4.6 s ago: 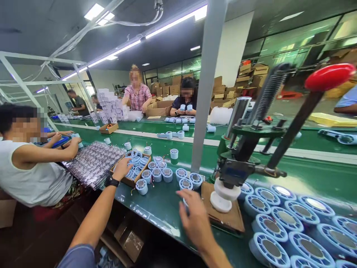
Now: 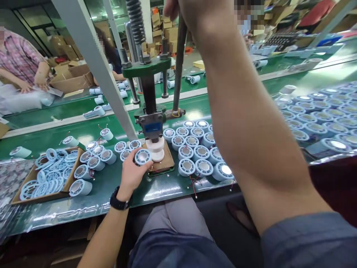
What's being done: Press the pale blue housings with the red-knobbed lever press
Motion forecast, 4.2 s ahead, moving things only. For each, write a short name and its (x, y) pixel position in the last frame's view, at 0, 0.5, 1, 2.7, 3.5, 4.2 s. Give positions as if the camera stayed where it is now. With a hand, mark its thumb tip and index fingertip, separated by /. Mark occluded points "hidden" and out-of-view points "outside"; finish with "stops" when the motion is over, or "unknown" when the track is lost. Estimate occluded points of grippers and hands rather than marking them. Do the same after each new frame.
red-knobbed press lever: hidden (192, 52) (219, 99) (177, 47) stops
pale blue housing: (143, 158) (155, 152) (156, 152) (122, 170) stops
pale blue housing: (107, 134) (107, 134) (107, 134) (106, 174) (154, 191) (163, 187)
left hand: (152, 162)/(144, 150) (164, 155)/(156, 141) (163, 154)/(148, 138) (113, 171)/(107, 171) (54, 174)/(62, 169) (148, 191)/(141, 178)

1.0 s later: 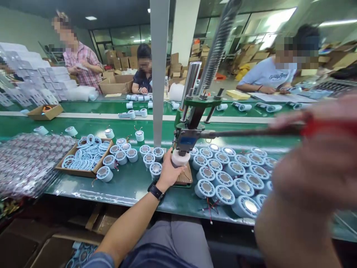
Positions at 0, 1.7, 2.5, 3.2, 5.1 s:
red-knobbed press lever: (268, 132) (235, 82) (235, 82) (235, 82) (230, 85)
pale blue housing: (178, 162) (144, 167) stops
pale blue housing: (139, 136) (131, 166) (168, 198) (178, 197) (175, 163)
pale blue plastic ring: hidden hidden hidden (160, 193) (172, 160)
left hand: (185, 166)/(175, 147) (138, 166)/(132, 163) (94, 152)/(99, 150) (161, 196)/(157, 182) (177, 167)/(175, 154)
right hand: (272, 138)/(248, 108) (144, 176)/(141, 165) (163, 203)/(159, 192) (176, 203)/(171, 190) outside/(258, 19)

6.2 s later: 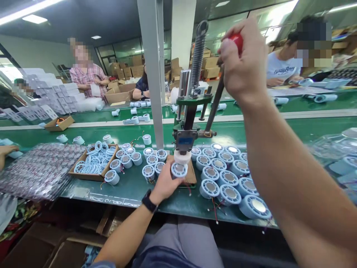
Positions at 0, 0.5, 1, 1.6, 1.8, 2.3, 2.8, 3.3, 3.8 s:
pale blue housing: (179, 170) (160, 182) stops
pale blue housing: (147, 139) (147, 139) (142, 162) (138, 186) (135, 187) (169, 202) (177, 192) (179, 191) (180, 192)
pale blue plastic ring: hidden hidden hidden hidden hidden (92, 155) (138, 197) (155, 204) (178, 195)
left hand: (183, 181)/(178, 161) (147, 179)/(154, 169) unknown
right hand: (232, 41)/(224, 37) (160, 187)/(152, 179) (157, 188)/(148, 180) (149, 194)/(140, 184) (138, 198)/(131, 191) (169, 210)/(165, 203) (176, 201)/(173, 194) (176, 201)/(178, 187) (181, 201)/(182, 187)

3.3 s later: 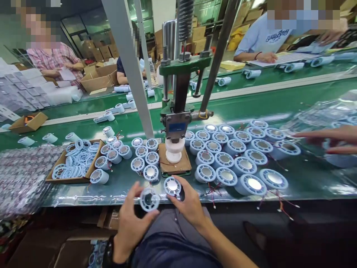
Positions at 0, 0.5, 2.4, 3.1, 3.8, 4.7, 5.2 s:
red-knobbed press lever: (219, 52) (219, 52) (253, 128) (220, 38) stops
pale blue housing: (151, 173) (151, 173) hidden (150, 174) (138, 172) (238, 160) (278, 155)
pale blue housing: (173, 187) (174, 188) (171, 159) (128, 188) (135, 188) (226, 169) (308, 152)
pale blue plastic ring: (150, 199) (173, 185) hidden hidden hidden hidden hidden
left hand: (152, 201)/(137, 179) (173, 193)/(164, 168) (179, 158)/(171, 138) (135, 191)/(128, 178) (134, 174)/(135, 166) (157, 159)/(154, 144) (153, 152)/(149, 141)
right hand: (172, 191)/(173, 177) (177, 191)/(177, 176) (270, 159)/(257, 153) (154, 187)/(146, 174) (134, 200)/(132, 171) unknown

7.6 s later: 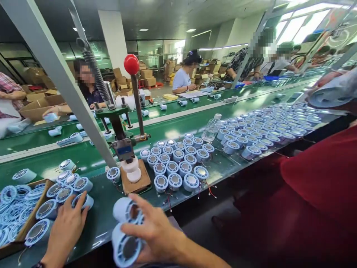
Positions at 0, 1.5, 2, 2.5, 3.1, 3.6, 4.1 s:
pale blue housing: (77, 161) (77, 161) (77, 161) (61, 168) (70, 222) (90, 224) (120, 211)
pale blue plastic ring: hidden hidden hidden hidden hidden (1, 206) (86, 215)
left hand: (87, 206)/(86, 194) (70, 215)/(72, 198) outside (92, 160)/(90, 155) (94, 201)/(89, 203) outside/(4, 218) (68, 222)/(77, 216)
right hand: (127, 256)/(121, 226) (129, 205)/(124, 194) (110, 188)/(105, 180) (103, 205)/(90, 200) (102, 197)/(96, 187) (109, 222)/(96, 217) (123, 223)/(114, 217)

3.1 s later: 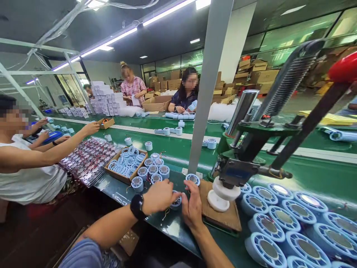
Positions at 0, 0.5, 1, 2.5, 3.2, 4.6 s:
red-knobbed press lever: (315, 118) (315, 118) (315, 118) (315, 118) (315, 118) (310, 245)
pale blue housing: (176, 202) (181, 212) (203, 229) (200, 229) (197, 226) (223, 201)
pale blue plastic ring: hidden (131, 152) (167, 197) (198, 228) (198, 223) hidden
left hand: (174, 190)/(169, 188) (128, 160)/(130, 159) (157, 191)/(162, 191) (196, 234)/(191, 210) (196, 235)/(201, 215) (224, 206)/(219, 183)
right hand: (185, 194)/(183, 182) (179, 218)/(171, 204) (194, 236)/(187, 220) (201, 238)/(209, 215) (200, 236)/(203, 211) outside

